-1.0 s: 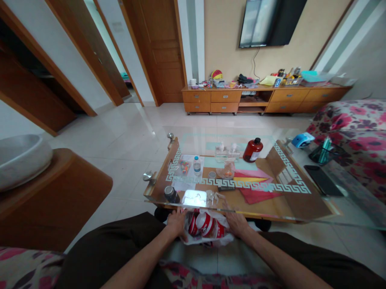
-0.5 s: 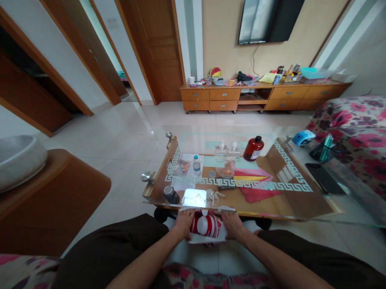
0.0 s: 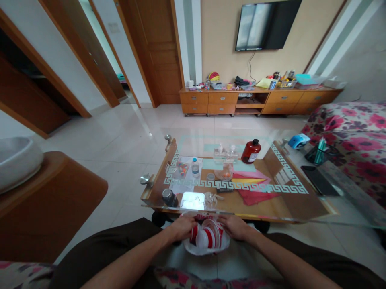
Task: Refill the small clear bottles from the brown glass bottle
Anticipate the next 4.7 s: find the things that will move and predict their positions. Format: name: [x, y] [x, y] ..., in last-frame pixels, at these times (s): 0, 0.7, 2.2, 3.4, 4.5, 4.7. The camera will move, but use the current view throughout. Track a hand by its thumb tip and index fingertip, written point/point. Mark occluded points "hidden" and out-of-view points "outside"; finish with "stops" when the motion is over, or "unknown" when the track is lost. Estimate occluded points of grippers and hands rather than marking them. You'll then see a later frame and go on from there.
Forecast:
left hand: [196, 239]/[200, 231] [178, 168]/[173, 156] [190, 129]/[186, 126] [200, 156]/[205, 152] [200, 187]/[199, 174] [201, 188]/[201, 177]
right hand: [223, 231]/[215, 225] [243, 176]/[238, 166] [223, 145]/[220, 141] [206, 159]/[202, 151] [207, 188]/[208, 174] [207, 190]/[206, 178]

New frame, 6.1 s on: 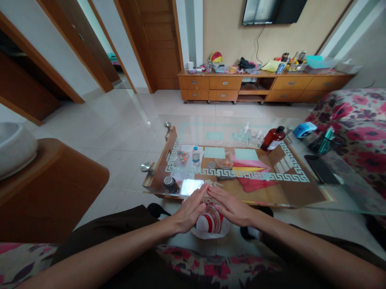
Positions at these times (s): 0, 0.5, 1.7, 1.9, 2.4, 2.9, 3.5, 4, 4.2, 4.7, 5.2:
left hand: [205, 206]/[208, 187] [184, 157]/[187, 150] [207, 205]/[210, 186] [206, 219]/[211, 198] [175, 164]/[174, 154] [190, 140]/[183, 134] [201, 137]/[205, 132] [203, 185]/[208, 172] [208, 202]/[211, 183] [200, 210]/[210, 193] [183, 171]/[178, 159]
right hand: [216, 209]/[206, 191] [228, 162]/[225, 151] [215, 202]/[208, 186] [218, 216]/[210, 198] [252, 172]/[254, 158] [217, 151]/[224, 138] [210, 139]/[208, 132] [214, 184]/[210, 171] [213, 204]/[210, 185] [228, 216]/[219, 196] [249, 177]/[255, 164]

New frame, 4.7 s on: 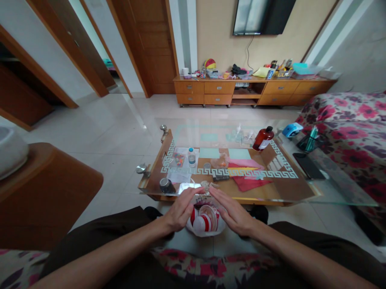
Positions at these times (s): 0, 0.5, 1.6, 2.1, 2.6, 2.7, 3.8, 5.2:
left hand: [194, 204]/[203, 188] [178, 170]/[173, 159] [196, 200]/[203, 184] [174, 157]/[168, 149] [192, 149]/[193, 142] [185, 142]/[184, 137] [174, 127]/[166, 124] [199, 183]/[202, 170]
right hand: [220, 209]/[212, 190] [240, 173]/[246, 162] [227, 203]/[214, 188] [257, 160]/[261, 152] [216, 144]/[218, 134] [218, 134]/[222, 126] [226, 126]/[234, 123] [203, 186]/[198, 170]

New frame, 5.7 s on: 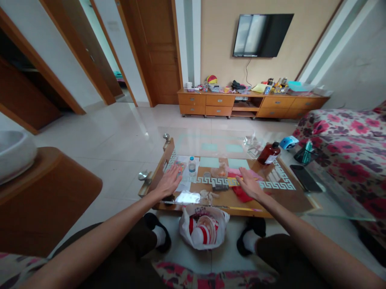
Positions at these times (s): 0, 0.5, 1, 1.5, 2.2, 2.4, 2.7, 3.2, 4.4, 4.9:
left hand: [183, 175]/[183, 166] [209, 210]/[208, 191] [185, 170]/[187, 162] [206, 211]/[209, 189] [181, 170]/[180, 160] [179, 170]/[176, 161] [208, 207]/[211, 183] [203, 245]/[211, 216] [181, 140]/[170, 138] [176, 125]/[164, 126]
right hand: [236, 178]/[237, 167] [206, 214]/[204, 192] [228, 178]/[227, 164] [211, 205]/[209, 185] [237, 174]/[239, 162] [236, 173]/[239, 163] [209, 204]/[207, 185] [215, 245]/[204, 220] [224, 144]/[231, 138] [219, 128]/[230, 126]

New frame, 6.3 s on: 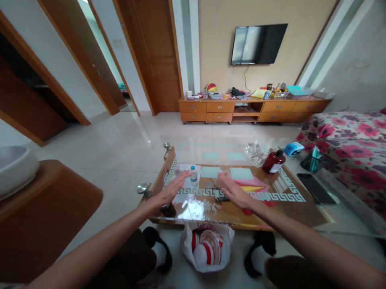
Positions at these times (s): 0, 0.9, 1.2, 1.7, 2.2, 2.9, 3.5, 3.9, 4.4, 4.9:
left hand: [183, 184]/[189, 176] [203, 251]/[206, 221] [201, 251]/[208, 225] [185, 188]/[185, 176] [206, 247]/[210, 215] [182, 160]/[173, 155] [201, 191]/[207, 177] [200, 265]/[210, 231] [194, 231]/[205, 225] [184, 192]/[183, 178]
right hand: [223, 191]/[219, 177] [217, 251]/[207, 220] [226, 250]/[214, 223] [239, 187]/[242, 175] [222, 250]/[211, 217] [232, 163]/[237, 154] [209, 191]/[204, 175] [220, 262]/[208, 227] [227, 243]/[212, 225] [239, 196]/[239, 180]

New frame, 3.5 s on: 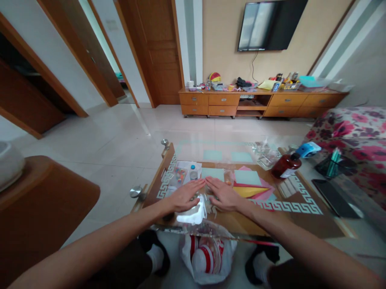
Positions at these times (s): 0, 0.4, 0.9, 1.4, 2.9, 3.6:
left hand: [201, 201]/[208, 184] outside/[212, 258] [191, 257]/[206, 248] [182, 200]/[181, 183] [179, 149]/[168, 145] [198, 134]/[194, 130]
right hand: [211, 200]/[205, 181] outside/[209, 249] [233, 273]/[214, 250] [247, 208]/[247, 188] [231, 153]/[239, 144] [212, 134]/[217, 130]

